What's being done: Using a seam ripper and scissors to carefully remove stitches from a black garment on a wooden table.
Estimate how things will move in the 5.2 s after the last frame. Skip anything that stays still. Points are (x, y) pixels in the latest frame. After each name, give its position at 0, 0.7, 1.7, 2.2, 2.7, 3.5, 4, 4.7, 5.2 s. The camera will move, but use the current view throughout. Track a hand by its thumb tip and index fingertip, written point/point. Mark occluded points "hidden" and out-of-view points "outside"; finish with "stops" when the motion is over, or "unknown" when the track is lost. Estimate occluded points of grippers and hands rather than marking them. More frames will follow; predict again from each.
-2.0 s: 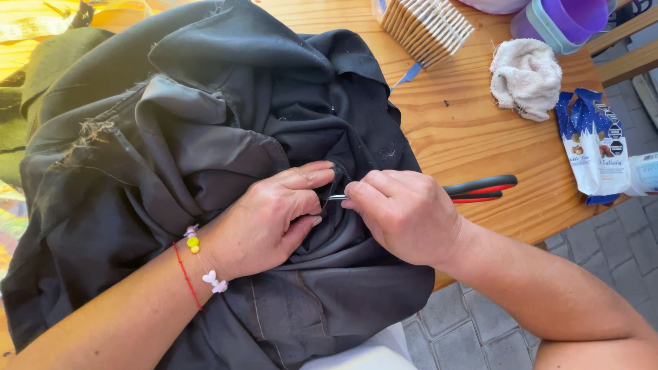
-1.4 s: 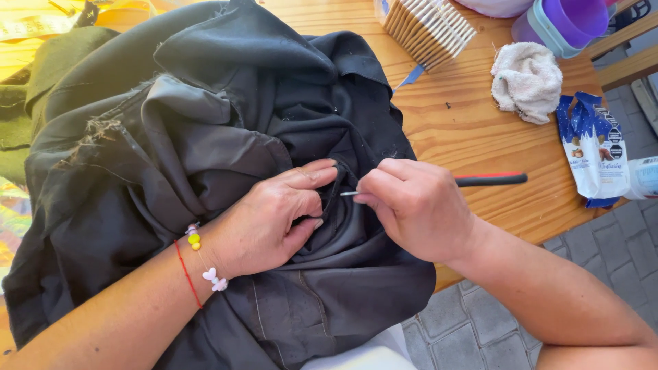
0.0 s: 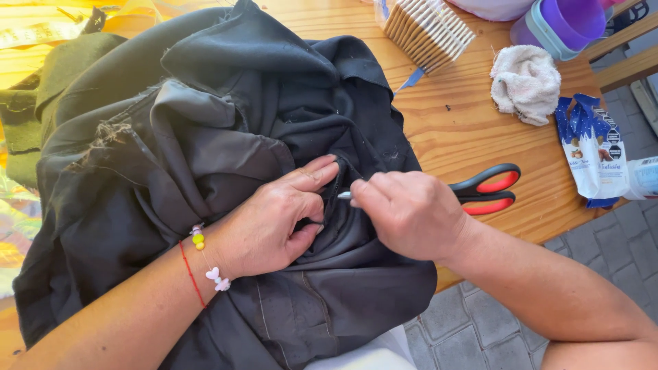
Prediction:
black garment: (228, 185) (234, 180) (233, 188) (250, 185) (256, 177) (250, 148) (255, 142) (230, 158) (239, 147)
scissors with red and black handles: (455, 192) (451, 193) (419, 170) (420, 163) (460, 150) (439, 166) (435, 166) (424, 165) (433, 164)
left hand: (310, 222)/(308, 230) (317, 232)/(307, 242) (318, 238)/(312, 246) (212, 145)/(231, 100) (189, 131)/(202, 140) (336, 190)/(316, 185) (313, 185)/(312, 176) (317, 176)/(322, 172) (315, 172)/(322, 178)
right hand: (357, 190)/(364, 194) (345, 198)/(375, 206) (347, 195)/(331, 200) (371, 187)/(349, 189) (382, 180)/(361, 163) (339, 169)/(349, 175) (342, 175)/(339, 177) (334, 165)/(336, 168) (356, 158)/(342, 161)

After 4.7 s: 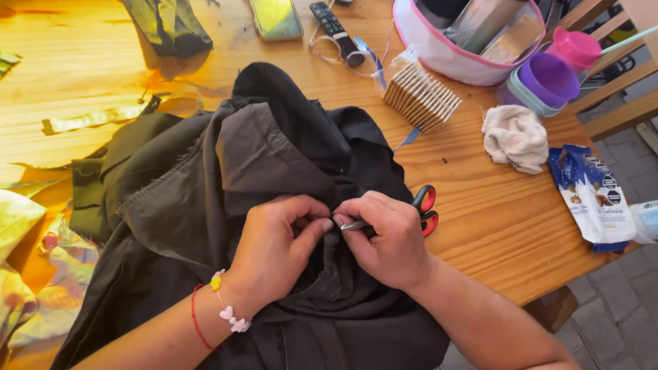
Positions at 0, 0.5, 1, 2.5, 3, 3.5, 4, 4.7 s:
scissors with red and black handles: (418, 214) (426, 212) (433, 211) (450, 219) (447, 221) (448, 222) (447, 219) (452, 223)
left hand: (326, 224)/(330, 221) (323, 221)/(329, 226) (332, 237)/(328, 241) (315, 230)/(312, 233) (314, 232)/(311, 235) (315, 234)/(312, 237) (318, 241)/(319, 242) (318, 247)/(316, 245)
right hand: (340, 215)/(341, 217) (359, 208)/(347, 212) (362, 200)/(354, 203) (361, 216)/(365, 221) (350, 217)/(367, 224) (350, 220)/(366, 225) (360, 221)/(353, 227) (362, 219)/(355, 225)

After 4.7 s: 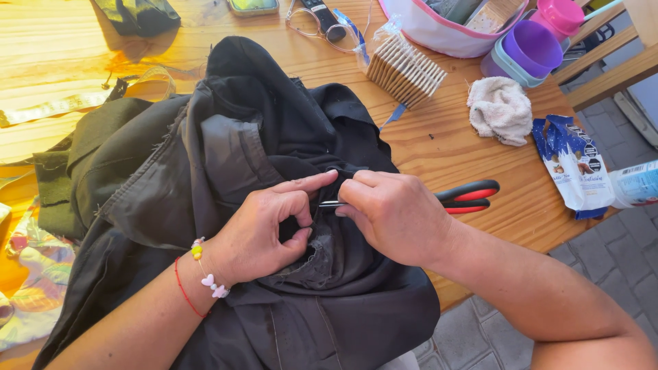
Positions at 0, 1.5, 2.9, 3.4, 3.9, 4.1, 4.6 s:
black garment: (236, 195) (259, 226) (265, 221) (237, 196) (229, 195) (231, 196) (224, 192)
scissors with red and black handles: (441, 199) (406, 193) (414, 188) (399, 176) (401, 178) (401, 176) (407, 170)
left hand: (307, 231)/(305, 229) (270, 177)/(284, 159) (111, 132)/(99, 36) (330, 226)/(310, 215) (306, 208)/(310, 207) (305, 206)/(310, 215) (303, 202)/(307, 211)
right hand: (351, 201)/(344, 207) (345, 202)/(334, 204) (337, 188)/(335, 193) (315, 203)/(334, 205) (331, 199)/(327, 203) (338, 196)/(331, 203) (340, 184)/(342, 190)

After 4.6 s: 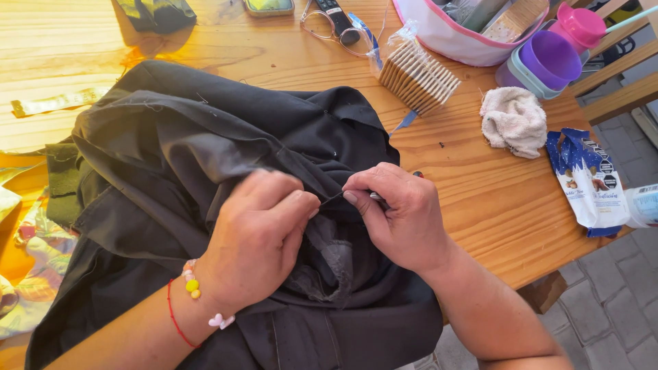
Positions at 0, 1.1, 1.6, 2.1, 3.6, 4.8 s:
black garment: (231, 190) (229, 202) (233, 206) stops
scissors with red and black handles: (417, 177) (454, 223) (442, 203) (435, 200) (442, 195) (439, 200)
left hand: (310, 204)/(314, 214) (316, 222)/(310, 230) (318, 225)/(309, 231) (316, 225)/(311, 231) (312, 230)/(302, 238) (309, 231)/(297, 241)
right hand: (348, 188)/(349, 194) (375, 179)/(386, 120) (343, 210)/(354, 216) (341, 210)/(359, 217) (342, 207)/(367, 216) (339, 211)/(356, 220)

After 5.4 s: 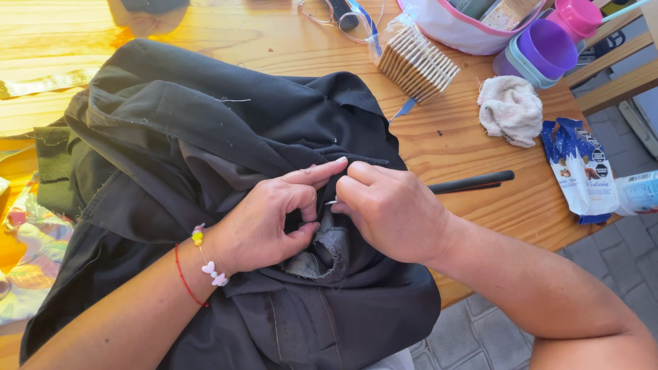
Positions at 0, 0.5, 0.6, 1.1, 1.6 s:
black garment: (233, 195) (231, 197) (231, 197) (234, 193) (244, 231)
left hand: (307, 227)/(300, 228) (305, 228)/(300, 228) (305, 227)/(300, 229) (309, 229)/(295, 233) (253, 145)/(257, 149)
right hand: (334, 199)/(361, 205) (346, 193)/(356, 210) (344, 194)/(355, 210) (334, 199)/(348, 195) (355, 178)/(348, 183)

